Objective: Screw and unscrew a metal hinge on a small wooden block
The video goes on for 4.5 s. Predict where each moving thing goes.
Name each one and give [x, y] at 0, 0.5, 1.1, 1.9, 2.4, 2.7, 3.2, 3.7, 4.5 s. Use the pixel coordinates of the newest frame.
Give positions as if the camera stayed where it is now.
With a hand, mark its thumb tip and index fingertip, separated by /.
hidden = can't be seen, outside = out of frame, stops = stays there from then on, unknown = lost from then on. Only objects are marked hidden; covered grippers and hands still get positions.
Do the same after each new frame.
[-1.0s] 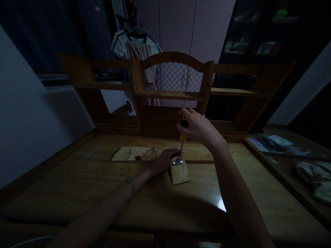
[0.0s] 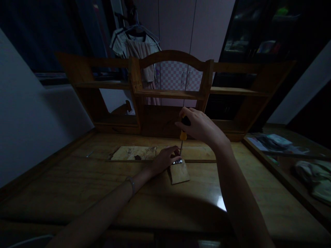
left hand: [181, 158]/[181, 152] [181, 155]/[182, 154] [180, 157]/[183, 154] [182, 157]/[182, 155] [183, 157]/[181, 155] [180, 151]/[181, 156] [180, 158]/[184, 156] stops

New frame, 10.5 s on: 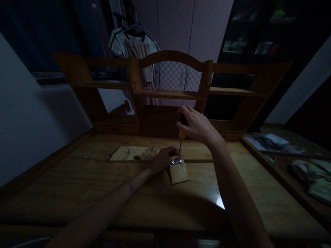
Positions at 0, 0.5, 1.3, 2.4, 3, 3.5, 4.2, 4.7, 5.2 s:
yellow and black screwdriver: [182, 134] [182, 135] [183, 134] [182, 135] [183, 131] [184, 126] [196, 128] [199, 148] [194, 143]
small metal screw: [180, 153] [180, 154] [180, 154] [180, 153] [179, 152] [176, 146] hidden hidden hidden
left hand: [181, 158]/[182, 152] [181, 158]/[182, 152] [179, 157]/[181, 152] [180, 158]/[182, 152] [180, 155]/[182, 150] [176, 148]/[177, 147] [134, 138]/[137, 135] [81, 163]/[82, 160] [142, 139]/[144, 138]
right hand: [180, 122]/[179, 116] [180, 121]/[180, 116] [183, 121]/[182, 116] [182, 122]/[181, 116] [184, 118]/[182, 112] [188, 111]/[187, 104] [212, 132]/[212, 130] [208, 150]/[206, 147] [204, 147]/[202, 145]

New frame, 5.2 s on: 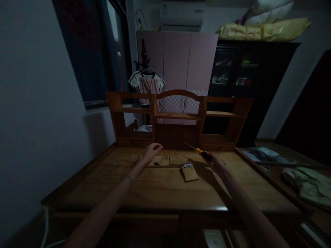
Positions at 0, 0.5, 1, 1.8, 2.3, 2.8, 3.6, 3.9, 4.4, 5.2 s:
yellow and black screwdriver: [199, 151] [199, 147] [204, 149] [189, 143] [188, 144] stops
left hand: [163, 147]/[163, 148] [187, 166]/[186, 164] [186, 165]/[185, 164] [185, 165]/[184, 164] [185, 166]/[184, 164] [185, 165]/[184, 165] [185, 166]/[184, 165] [185, 166]/[184, 164] stops
right hand: [207, 153]/[206, 152] [206, 149]/[206, 146] [210, 147]/[210, 145] [188, 137]/[190, 134] [189, 139]/[189, 136] [187, 140]/[187, 137] [186, 139]/[188, 136] [184, 138]/[187, 135] [186, 139]/[184, 136] [183, 137]/[184, 134]

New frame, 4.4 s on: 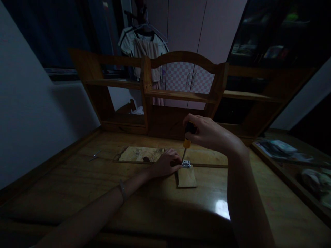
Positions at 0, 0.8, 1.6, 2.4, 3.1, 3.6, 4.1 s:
left hand: [182, 166]/[181, 163] [180, 166]/[182, 164] [183, 169]/[182, 167] [185, 172]/[182, 168] [185, 173]/[181, 168] [180, 160]/[177, 164] [183, 169]/[180, 173]

